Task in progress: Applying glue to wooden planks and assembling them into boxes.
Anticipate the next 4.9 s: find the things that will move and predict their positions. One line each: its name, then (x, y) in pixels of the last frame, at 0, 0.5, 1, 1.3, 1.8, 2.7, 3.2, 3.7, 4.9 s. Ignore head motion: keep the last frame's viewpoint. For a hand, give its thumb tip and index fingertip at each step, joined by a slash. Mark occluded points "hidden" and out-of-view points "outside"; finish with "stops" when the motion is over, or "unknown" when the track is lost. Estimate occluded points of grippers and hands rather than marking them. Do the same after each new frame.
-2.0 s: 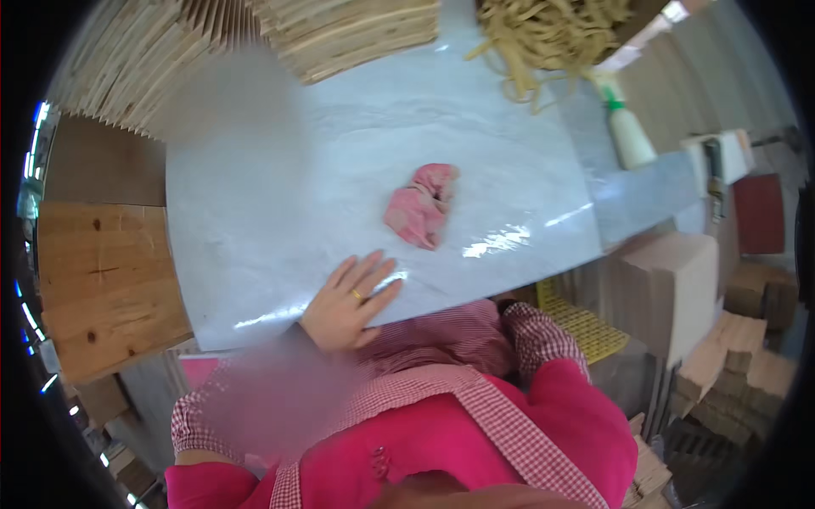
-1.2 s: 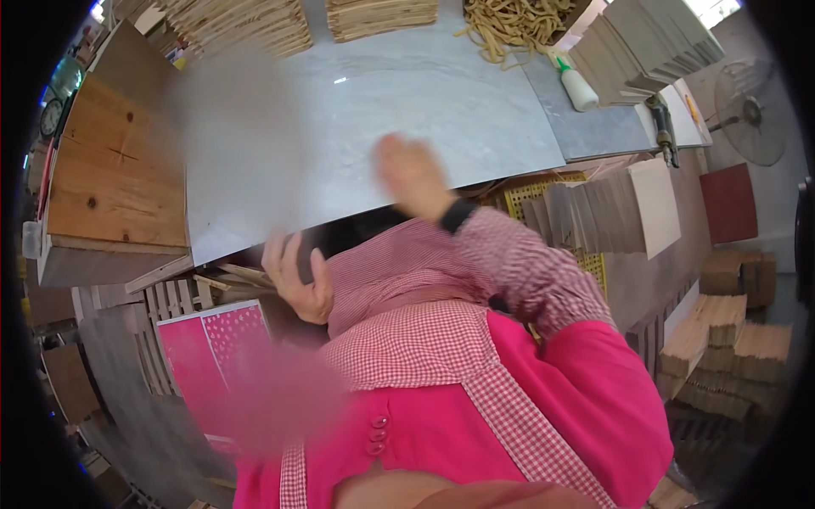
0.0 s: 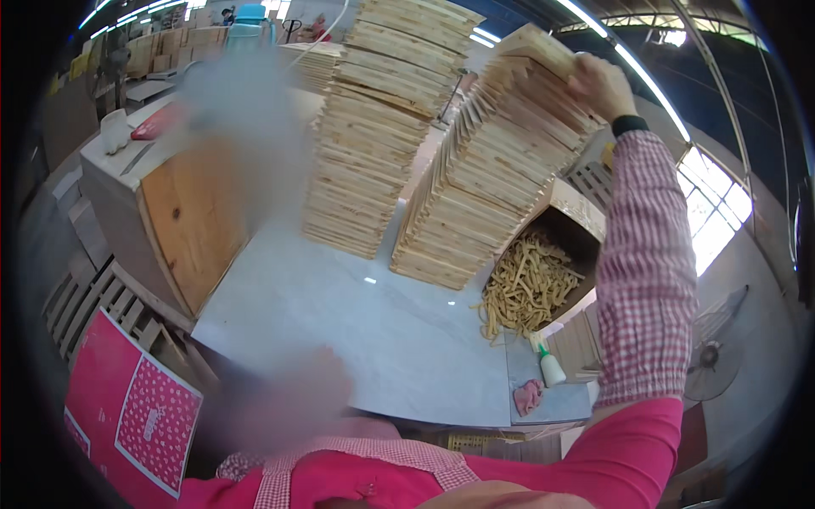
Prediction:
white glue bottle with green nozzle: (550, 366) (550, 366) (550, 366) (550, 366) (550, 366) (544, 361) (538, 342) (432, 310) (451, 316)
grooved wooden plank: (550, 53) (639, 188) (397, 349) (367, 359) (356, 371) (338, 372) (348, 381) hidden (341, 379)
grooved wooden plank: (545, 64) (632, 207) (402, 357) (372, 366) (370, 370) (396, 397) stops
left hand: (347, 379)/(339, 361) (486, 274)/(484, 257) (381, 329)/(384, 340) (344, 334)/(323, 315) (321, 409)/(321, 402) (297, 413)/(295, 404) (305, 417)/(307, 407) unknown
right hand: (573, 81)/(579, 64) (642, 185)/(676, 178) (419, 443)/(417, 438) (436, 375)/(440, 365) (394, 309)/(403, 297) (533, 366)/(548, 372) (539, 340)/(541, 340) (432, 299)/(443, 300) (442, 312)/(459, 296)

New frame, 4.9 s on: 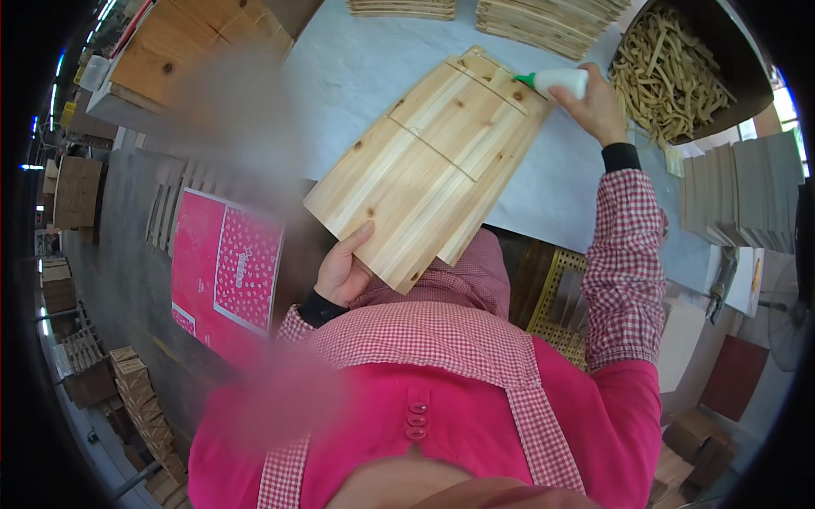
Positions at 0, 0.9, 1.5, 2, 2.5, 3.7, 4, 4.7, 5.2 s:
white glue bottle with green nozzle: (559, 84) (490, 69) (558, 129) (431, 141) (458, 178) (592, 148) (581, 165) (459, 265) (473, 238)
grooved wooden plank: (414, 172) (411, 179) (415, 178) (407, 180) hidden hidden (411, 165) (396, 131) (392, 125)
right hand: (554, 86)/(578, 70) (500, 61)/(527, 57) (573, 116)/(599, 113) (454, 117)/(482, 112) (490, 151)/(520, 138) (597, 134)/(600, 141) (587, 144)/(589, 151) (495, 224)/(509, 201) (503, 204)/(531, 174)

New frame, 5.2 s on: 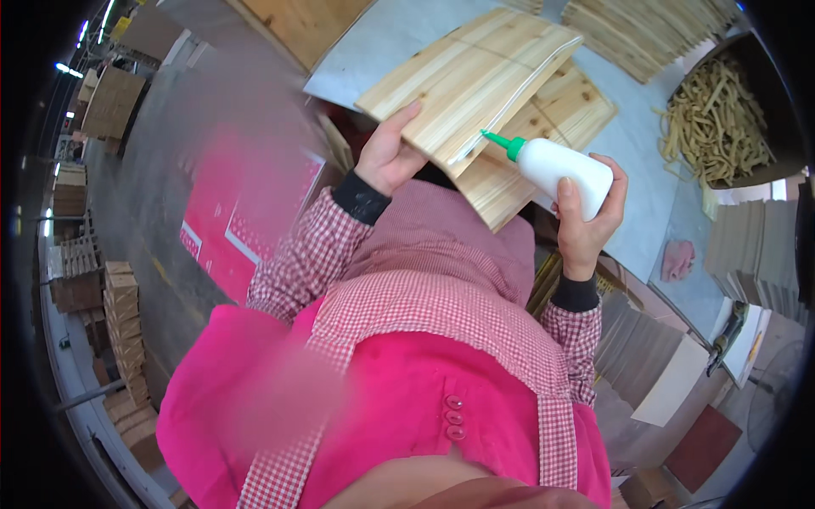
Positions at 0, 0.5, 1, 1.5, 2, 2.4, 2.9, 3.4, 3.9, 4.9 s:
white glue bottle with green nozzle: (558, 171) (639, 111) (695, 189) (705, 234) (648, 144) (596, 78) (559, 96) (588, 132) (646, 183) (641, 158)
grooved wooden plank: (469, 87) (479, 105) (541, 39) hidden hidden hidden hidden hidden hidden hidden
grooved wooden plank: (541, 130) (541, 130) (541, 130) (541, 130) (541, 130) (541, 130) (515, 126) (515, 130) (531, 125) (528, 123)
left hand: (419, 102)/(432, 95) (405, 128)/(421, 121) (405, 93)/(435, 81) unknown
right hand: (564, 179)/(593, 160) (645, 110)/(664, 117) (710, 221)/(699, 204) (717, 269)/(708, 249) (668, 150)/(662, 151) (600, 71)/(619, 79) (569, 90)/(581, 94) (586, 133)/(611, 122) (661, 182)/(658, 185) (659, 158)/(653, 165)

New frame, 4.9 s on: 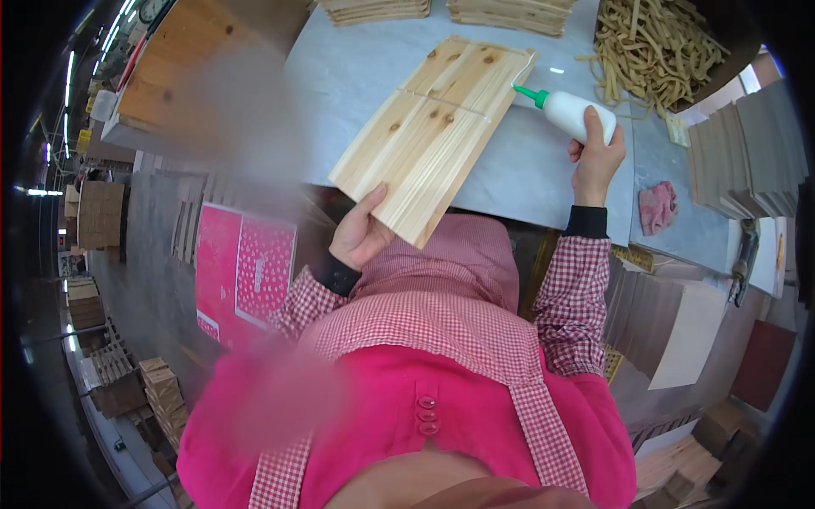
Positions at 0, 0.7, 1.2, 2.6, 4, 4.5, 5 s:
white glue bottle with green nozzle: (574, 116) (510, 220) (547, 195) (604, 106) (642, 141) (632, 152) (544, 66)
grooved wooden plank: (430, 137) (416, 128) (390, 106) (311, 126) stops
left hand: (381, 187)/(397, 178) (380, 161)/(396, 149) (351, 168)/(363, 149) unknown
right hand: (592, 108)/(592, 117) (526, 210)/(538, 191) (579, 206)/(573, 183) (644, 130)/(613, 114) (685, 175)/(649, 148) (669, 178)/(640, 159) (551, 58)/(563, 62)

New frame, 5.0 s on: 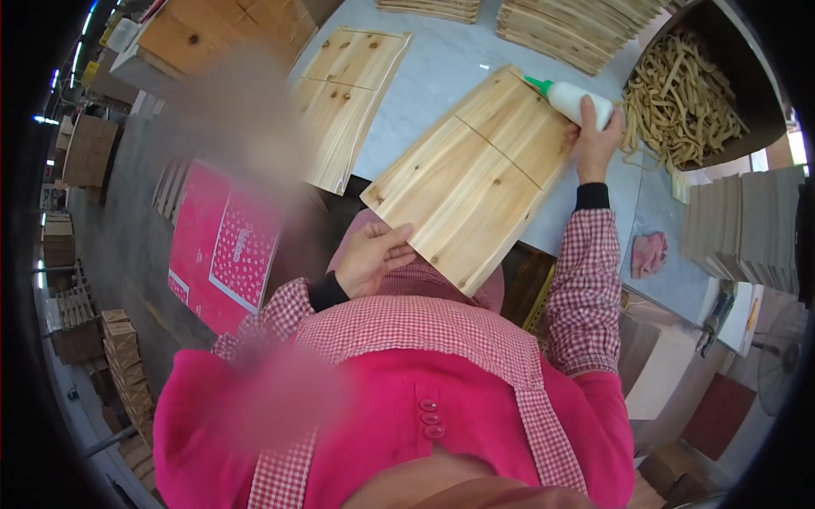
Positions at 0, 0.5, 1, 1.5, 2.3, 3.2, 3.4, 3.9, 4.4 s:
white glue bottle with green nozzle: (576, 103) (591, 113) (566, 144) (544, 154) (628, 186) (620, 183) (600, 211) (559, 268) (591, 247)
grooved wooden plank: (471, 178) (473, 178) (470, 180) (469, 183) (473, 169) (472, 163) (473, 156) (466, 145) (431, 94)
left hand: (408, 226)/(398, 233) (406, 227)/(395, 233) (410, 222)/(410, 228) (409, 224)/(410, 229) (408, 201)/(429, 196) (407, 198)/(425, 191) (412, 186)/(429, 177) (418, 160)/(435, 150) (348, 153)/(366, 125)
right hand: (585, 99)/(594, 103) (593, 109)/(615, 100) (576, 140)/(589, 139) (547, 151)/(572, 139) (650, 196)/(640, 197) (638, 184)/(631, 189) (621, 212)/(617, 212) (577, 271)/(586, 254) (616, 267)/(613, 241)

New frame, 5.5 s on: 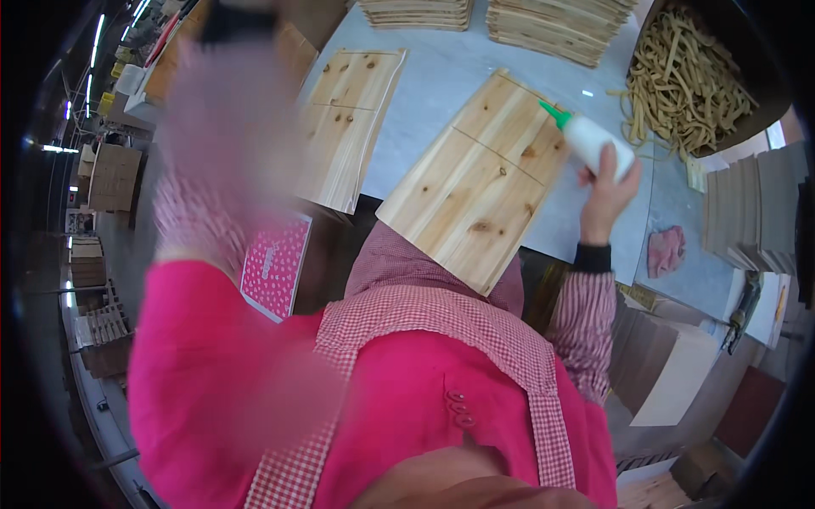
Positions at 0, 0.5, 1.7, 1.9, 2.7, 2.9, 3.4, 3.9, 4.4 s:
white glue bottle with green nozzle: (593, 143) (553, 79) (545, 159) (597, 201) (633, 139) (626, 160) (575, 265) (551, 287) (649, 126)
grooved wooden plank: (478, 181) (478, 181) (468, 187) (471, 185) (488, 175) (487, 176) (465, 186) (470, 158) (480, 156)
left hand: outside (403, 246)/(423, 251) (440, 229)/(454, 218) (440, 227)/(454, 215) (427, 226)/(441, 209) (426, 226)/(439, 208) (426, 200)/(447, 187) (423, 186)/(439, 168) (416, 204)/(436, 187)
right hand: (612, 149)/(615, 150) (554, 73)/(578, 66) (547, 158)/(570, 141) (604, 199)/(622, 190) (648, 136)/(646, 146) (643, 156)/(641, 163) (597, 265)/(602, 255) (573, 282)/(589, 263) (667, 128)/(663, 135)

